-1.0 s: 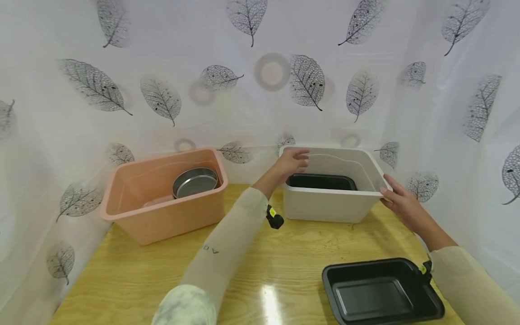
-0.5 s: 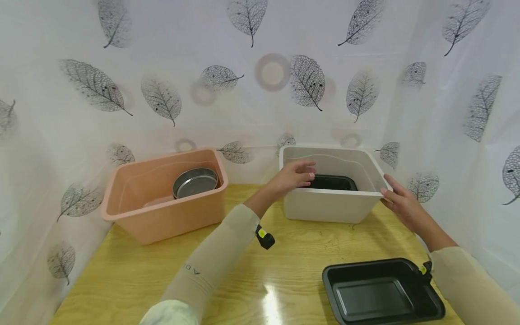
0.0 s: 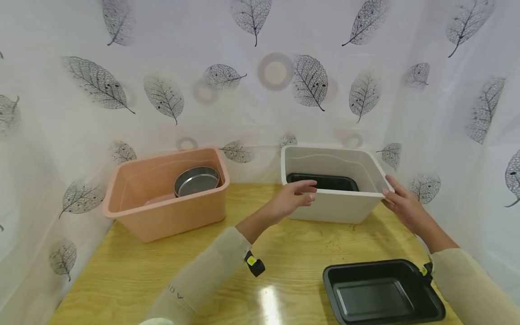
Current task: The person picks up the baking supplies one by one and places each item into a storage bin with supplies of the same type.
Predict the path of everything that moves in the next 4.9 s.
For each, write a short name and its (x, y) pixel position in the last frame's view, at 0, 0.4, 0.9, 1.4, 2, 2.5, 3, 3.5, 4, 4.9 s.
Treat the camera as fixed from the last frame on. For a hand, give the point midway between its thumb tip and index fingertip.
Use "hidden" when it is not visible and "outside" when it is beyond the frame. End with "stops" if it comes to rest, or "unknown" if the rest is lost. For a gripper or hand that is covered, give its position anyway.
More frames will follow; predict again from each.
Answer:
black rectangular loaf pan: (383, 292) (383, 292) (383, 292) (383, 292) (382, 292) (380, 290) (368, 280) (359, 266) (348, 254) (332, 215)
left hand: (316, 189) (311, 219) (313, 254) (325, 276) (333, 281) (331, 277) (322, 264) (311, 253) (302, 241) (283, 205)

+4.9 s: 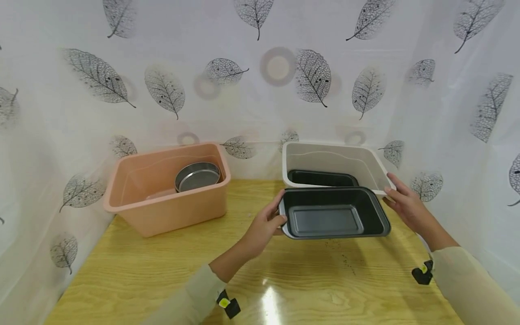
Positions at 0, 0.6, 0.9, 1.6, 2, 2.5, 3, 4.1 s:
black rectangular loaf pan: (334, 212) (336, 188) (334, 174) (326, 160) (329, 167) (331, 170) (332, 172) (325, 181)
left hand: (284, 202) (287, 176) (288, 163) (291, 147) (300, 148) (308, 151) (310, 155) (313, 150)

